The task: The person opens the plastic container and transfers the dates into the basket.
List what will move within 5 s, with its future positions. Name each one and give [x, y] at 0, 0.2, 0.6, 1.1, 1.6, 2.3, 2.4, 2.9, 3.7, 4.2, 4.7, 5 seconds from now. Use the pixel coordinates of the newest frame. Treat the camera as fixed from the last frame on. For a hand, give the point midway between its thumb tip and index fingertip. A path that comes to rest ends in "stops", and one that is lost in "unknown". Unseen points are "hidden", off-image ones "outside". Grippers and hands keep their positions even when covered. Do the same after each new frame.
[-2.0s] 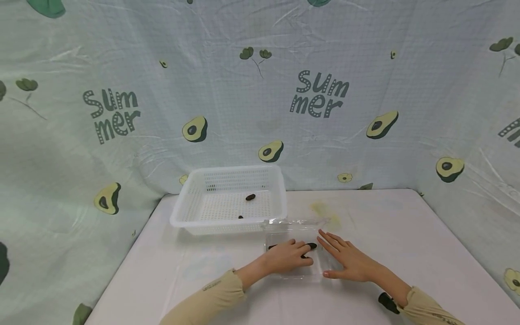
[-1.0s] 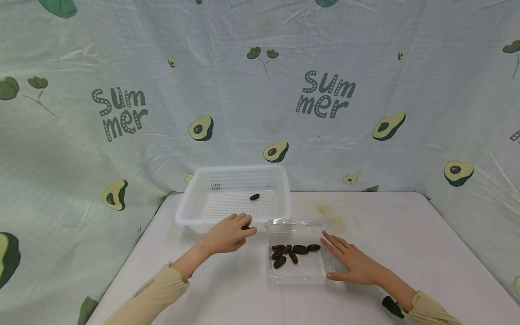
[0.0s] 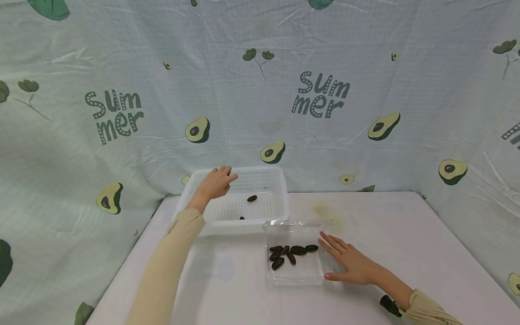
dark brown date: [229, 174] [233, 179] [238, 187] [245, 196] stops
left hand: [229, 181] [232, 181] [234, 184] [235, 184] [237, 201] [250, 239] [256, 245] [287, 258] [304, 254] [303, 256] stops
right hand: [318, 257] [318, 257] [318, 257] [318, 257] [318, 257] [318, 256] [318, 256] [322, 257] [325, 281] [323, 284] stops

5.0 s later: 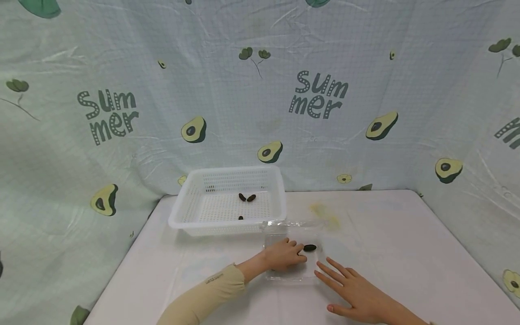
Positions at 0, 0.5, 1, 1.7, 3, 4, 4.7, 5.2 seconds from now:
plump dark date: [300, 253] [291, 251] [264, 250] [219, 191] [227, 198] stops
left hand: [296, 260] [290, 260] [264, 260] [222, 200] [232, 183] [241, 224] [281, 263] [291, 262]

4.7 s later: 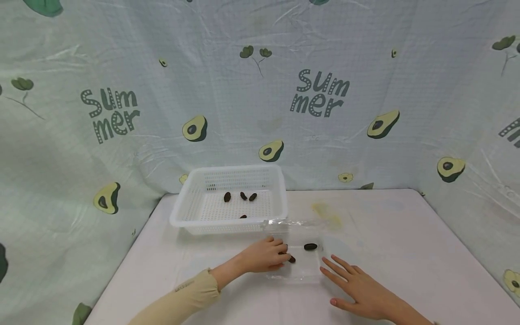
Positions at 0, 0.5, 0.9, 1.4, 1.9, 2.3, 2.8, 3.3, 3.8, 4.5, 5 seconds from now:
reddish-brown date: [291, 259] [292, 257] [294, 256] [295, 254] [286, 252] [258, 247] [222, 207] [227, 181] [232, 168] [226, 188] [222, 202]
left hand: [281, 261] [291, 261] [292, 263] [293, 260] [285, 260] [259, 254] [225, 215] [227, 189] [231, 176] [231, 179] [229, 181]

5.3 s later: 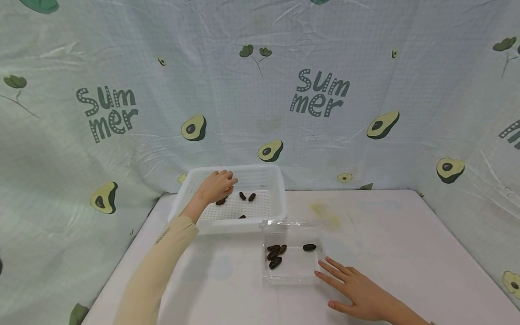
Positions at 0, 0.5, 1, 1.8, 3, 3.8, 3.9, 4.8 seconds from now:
blackish oval date: [310, 247] [310, 247] [310, 247] [310, 247] [309, 253] [305, 252] [305, 251] [283, 247]
left hand: [230, 186] [232, 205] [250, 235] [304, 258] [306, 259] [301, 257] [301, 257] [278, 257]

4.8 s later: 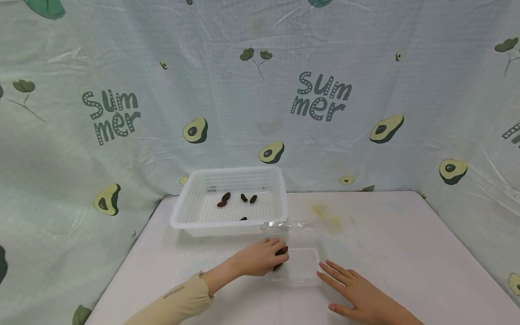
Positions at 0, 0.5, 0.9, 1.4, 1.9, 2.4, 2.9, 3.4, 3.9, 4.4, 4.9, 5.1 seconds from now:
blackish oval date: [281, 251] [245, 234] [225, 200] [225, 179] [232, 177] [230, 201] stops
left hand: [277, 259] [244, 241] [225, 208] [224, 185] [231, 183] [232, 182] [233, 185] [239, 213] [270, 249] [280, 261] [279, 267] [278, 268]

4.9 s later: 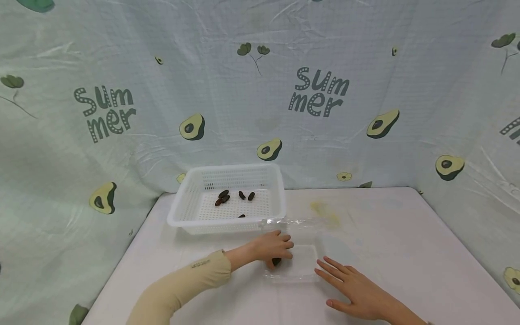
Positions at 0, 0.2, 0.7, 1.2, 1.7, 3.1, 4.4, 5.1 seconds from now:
dark oval date: [276, 261] [276, 261] [277, 263] [278, 262] [282, 258] [229, 189] [236, 204] [236, 204]
left hand: [277, 265] [276, 266] [274, 267] [278, 264] [281, 260] [229, 190] [235, 184] [251, 230]

